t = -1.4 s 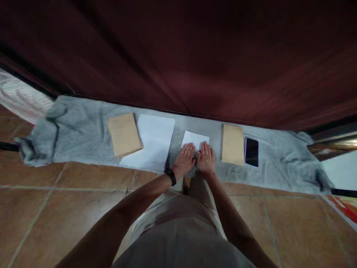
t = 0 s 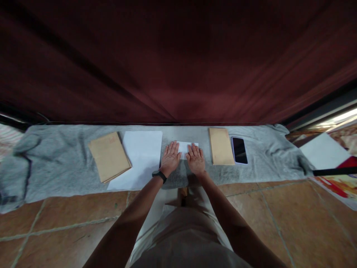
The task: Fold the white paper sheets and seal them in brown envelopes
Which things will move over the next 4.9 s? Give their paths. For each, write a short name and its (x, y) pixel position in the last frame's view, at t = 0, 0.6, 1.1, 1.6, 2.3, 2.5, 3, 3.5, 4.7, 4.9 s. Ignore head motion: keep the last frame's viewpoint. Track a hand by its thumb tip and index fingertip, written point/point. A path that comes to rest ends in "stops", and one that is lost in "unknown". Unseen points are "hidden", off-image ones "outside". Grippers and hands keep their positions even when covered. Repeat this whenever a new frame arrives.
folded white paper sheet: (185, 151) (185, 151) (185, 150) (186, 155) (181, 160) (180, 160) (185, 163) stops
left hand: (180, 154)/(178, 144) (177, 151)/(175, 143) (180, 146)/(178, 146) (175, 162)/(180, 164) (166, 165)/(173, 167) (168, 167)/(176, 167) (171, 172)/(180, 169) (186, 169)/(186, 158) (184, 171)/(183, 159) (184, 171)/(183, 159)
right hand: (187, 155)/(189, 146) (194, 156)/(197, 147) (195, 156)/(198, 147) (206, 159)/(202, 150) (192, 161)/(188, 155) (192, 155)/(188, 150) (185, 167)/(183, 159) (185, 169)/(183, 159) stops

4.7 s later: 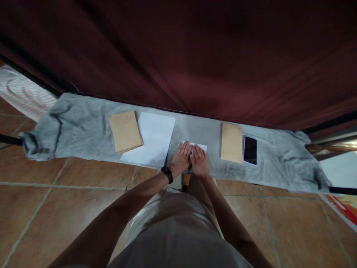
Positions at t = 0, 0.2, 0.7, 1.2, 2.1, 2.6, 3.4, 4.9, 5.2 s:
left hand: (191, 158)/(191, 147) (190, 158)/(191, 147) (192, 158)/(189, 146) (189, 158)/(186, 146) (189, 156)/(192, 146) (187, 155)/(183, 144) (186, 157)/(186, 147) (187, 160)/(188, 151) (184, 150)/(182, 141)
right hand: (192, 157)/(193, 148) (192, 157)/(193, 149) (199, 158)/(203, 148) (200, 159)/(205, 149) (190, 153)/(191, 145) (199, 156)/(203, 147) (189, 155)/(190, 147) (194, 158)/(197, 148) (198, 159)/(201, 149)

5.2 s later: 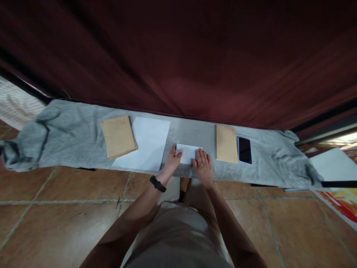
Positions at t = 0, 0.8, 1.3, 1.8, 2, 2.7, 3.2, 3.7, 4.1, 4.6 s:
left hand: (180, 153)/(177, 144) (178, 151)/(181, 147) (181, 153)/(181, 153) (177, 151)/(176, 148) (185, 161)/(186, 156) (184, 166)/(184, 157) (178, 157)/(181, 150) (188, 159)/(188, 151) (187, 161)/(185, 150) (185, 158)/(185, 150)
right hand: (194, 161)/(197, 151) (202, 154)/(196, 151) (199, 146)/(197, 138) (186, 166)/(185, 157) (188, 167)/(186, 158) (200, 169)/(199, 160) stops

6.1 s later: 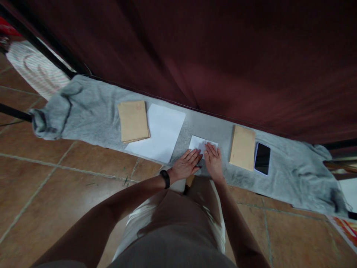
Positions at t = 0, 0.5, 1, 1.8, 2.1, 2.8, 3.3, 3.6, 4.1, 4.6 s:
left hand: (199, 169)/(201, 156) (196, 169)/(196, 164) (198, 168)/(200, 159) (196, 166)/(199, 158) (199, 167)/(201, 158) (214, 159)/(218, 152) (206, 166)/(207, 154) (201, 172)/(202, 158) (197, 172)/(196, 157) (195, 163)/(193, 153)
right hand: (205, 153)/(203, 145) (193, 155)/(187, 151) (195, 144)/(192, 137) (206, 164)/(208, 153) (209, 167)/(210, 156) (211, 167)/(210, 158) (211, 167)/(212, 157) (204, 169)/(203, 158) (209, 170)/(209, 160) (212, 171)/(213, 161)

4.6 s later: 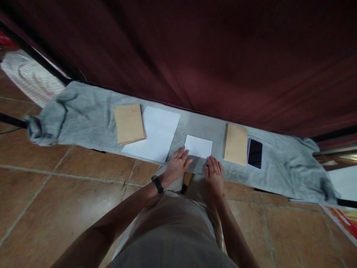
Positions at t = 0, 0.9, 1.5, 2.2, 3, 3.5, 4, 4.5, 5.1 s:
left hand: (190, 161)/(188, 151) (190, 144)/(191, 145) (187, 145)/(186, 147) (201, 156)/(198, 144) (192, 157)/(188, 144) (191, 157)/(189, 144) (190, 163)/(191, 151) (185, 155)/(186, 147) (185, 159)/(189, 149)
right hand: (207, 168)/(208, 158) (211, 155)/(207, 153) (196, 152)/(195, 144) (198, 157)/(197, 146) (203, 154)/(206, 147) (196, 153)/(198, 144) (203, 156)/(206, 147) stops

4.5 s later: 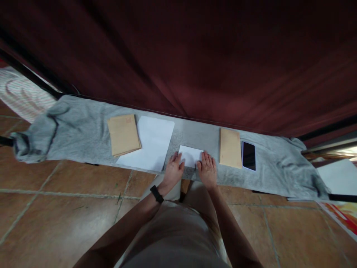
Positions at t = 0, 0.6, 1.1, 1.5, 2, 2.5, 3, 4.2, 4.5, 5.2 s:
folded white paper sheet: (190, 157) (191, 157) (191, 158) (191, 158) (199, 158) (199, 156) (200, 152) stops
brown envelope: (123, 135) (123, 135) (123, 135) (123, 135) (123, 135) (122, 134) hidden (175, 153) (177, 156) (182, 171)
left hand: (182, 162)/(182, 154) (182, 166)/(185, 156) (184, 164)/(186, 155) (181, 156)/(179, 145) (184, 153)/(185, 153) (123, 141)/(105, 140) unknown
right hand: (199, 163)/(202, 153) (199, 163)/(202, 153) (199, 163)/(202, 154) (200, 163)/(202, 155) (209, 162)/(206, 160) (210, 156)/(213, 152) (209, 156)/(214, 149) (189, 167)/(186, 165) (194, 166)/(192, 166) (196, 181)/(194, 178)

